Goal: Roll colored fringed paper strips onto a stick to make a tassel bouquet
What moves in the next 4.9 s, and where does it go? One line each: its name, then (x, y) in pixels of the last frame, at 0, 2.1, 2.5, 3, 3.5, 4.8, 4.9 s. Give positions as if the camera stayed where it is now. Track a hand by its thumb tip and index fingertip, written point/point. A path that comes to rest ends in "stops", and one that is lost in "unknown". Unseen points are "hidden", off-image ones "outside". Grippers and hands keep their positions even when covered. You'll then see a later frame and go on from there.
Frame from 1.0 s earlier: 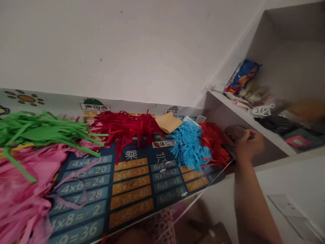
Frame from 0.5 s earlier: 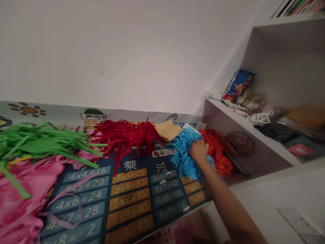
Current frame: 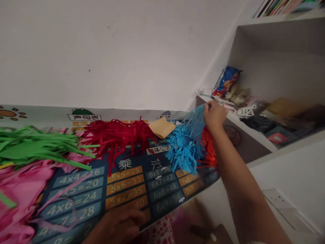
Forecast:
blue fringed paper strip: (196, 125) (144, 190) (138, 189) (136, 188) (137, 187) (136, 181) (135, 181)
left hand: (138, 222)/(142, 218) (137, 210)/(140, 199) (122, 201)/(126, 200) (124, 186)/(122, 190) (124, 185)/(125, 183) (124, 182)/(120, 189) (124, 182)/(120, 189)
right hand: (204, 105)/(204, 105) (171, 183)/(170, 171) (153, 184)/(151, 190) (148, 177)/(151, 183) (152, 174)/(154, 176) (147, 173)/(151, 177) (147, 173)/(150, 177)

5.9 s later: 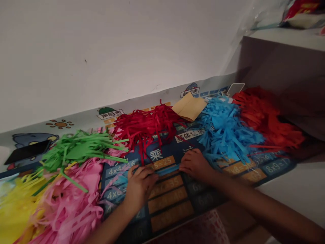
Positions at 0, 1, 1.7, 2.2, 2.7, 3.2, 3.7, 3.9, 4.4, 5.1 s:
blue fringed paper strip: (168, 171) (170, 169) (171, 171) (173, 167) (180, 233) (171, 228) (147, 221) (153, 225) (156, 233) (159, 234)
left hand: (156, 176)/(160, 177) (164, 173)/(165, 175) (160, 172)/(161, 174) (168, 173)/(170, 172) (168, 219)/(177, 215) (169, 206)/(174, 208) (143, 186)/(146, 192) (155, 192)/(157, 192) (156, 195)/(160, 195) (158, 195)/(162, 197)
right hand: (178, 168)/(181, 168) (177, 166)/(177, 167) (183, 165)/(183, 165) (178, 166)/(178, 169) (173, 218)/(175, 210) (171, 206)/(173, 204) (197, 130)/(194, 133) (195, 131)/(194, 133) (164, 193)/(163, 197) (166, 192)/(166, 196)

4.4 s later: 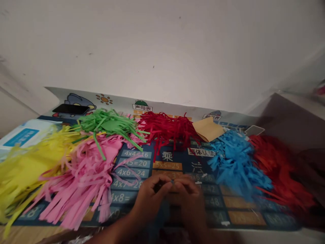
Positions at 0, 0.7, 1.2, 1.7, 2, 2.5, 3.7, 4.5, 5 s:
blue fringed paper strip: (162, 213) (163, 216) (162, 219) (159, 219) (160, 223) (166, 223) (160, 215) outside outside
left hand: (170, 183)/(171, 185) (170, 185)/(173, 188) (173, 190)/(174, 189) (174, 195)/(173, 189) (174, 197)/(174, 195) (175, 200)/(177, 202) (175, 220)/(171, 220) outside unknown
right hand: (176, 185)/(174, 188) (176, 186)/(175, 190) (175, 188)/(174, 191) (176, 193)/(177, 194) (179, 196)/(178, 199) (180, 200)/(178, 202) outside/(196, 243) outside outside

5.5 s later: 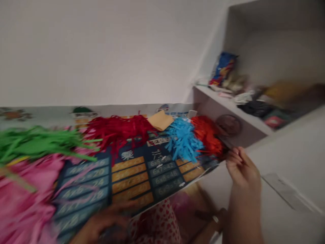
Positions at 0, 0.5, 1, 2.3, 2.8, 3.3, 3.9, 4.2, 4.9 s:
blue fringed paper strip: (114, 232) (116, 218) (113, 216) (122, 229) hidden hidden hidden hidden hidden
white string with thin stick tip: (198, 180) (136, 182) (132, 187) (130, 190) (180, 170) hidden hidden hidden hidden
left hand: (130, 217)/(126, 218) (115, 189)/(115, 189) (116, 187)/(118, 187) (127, 202)/(122, 183) unknown
right hand: (235, 150)/(234, 150) (132, 185)/(127, 190) (129, 189)/(125, 194) (124, 198)/(121, 198) (184, 133)/(185, 130) (128, 138)/(123, 137) (133, 137)/(129, 134) (133, 133)/(132, 134) (133, 130)/(134, 131)

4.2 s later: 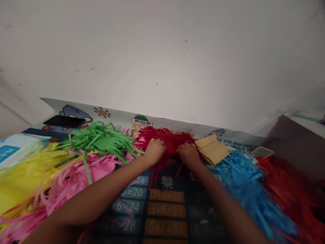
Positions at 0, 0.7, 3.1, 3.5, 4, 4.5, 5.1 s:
red fringed paper strip: (172, 146) (176, 146) (161, 200) (180, 226) (170, 218) (169, 213) (171, 212)
left hand: (166, 150)/(164, 151) (171, 151)/(168, 149) (144, 223)/(159, 206) (160, 241)/(170, 227) (155, 223)/(156, 225) (155, 203)/(152, 205) (160, 218)/(158, 218)

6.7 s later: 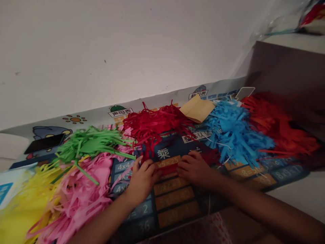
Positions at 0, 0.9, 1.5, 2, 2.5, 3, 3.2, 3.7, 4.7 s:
red fringed paper strip: (168, 170) (168, 169) (168, 170) (164, 168) (167, 170) (168, 169) (167, 165) (165, 211) (161, 201)
left hand: (158, 174)/(162, 174) (156, 171)/(155, 174) (158, 175)/(164, 174) (161, 171)/(164, 172) (157, 172)/(158, 173) (158, 174)/(165, 172) (162, 169)/(166, 172) (155, 216)/(171, 206) (156, 190)/(160, 190)
right hand: (180, 170)/(179, 171) (179, 165)/(181, 166) (178, 165)/(179, 167) (170, 169)/(171, 168) (177, 167)/(178, 166) (175, 165)/(176, 167) (172, 166)/(173, 169) (167, 213)/(168, 212) (199, 139)/(196, 139)

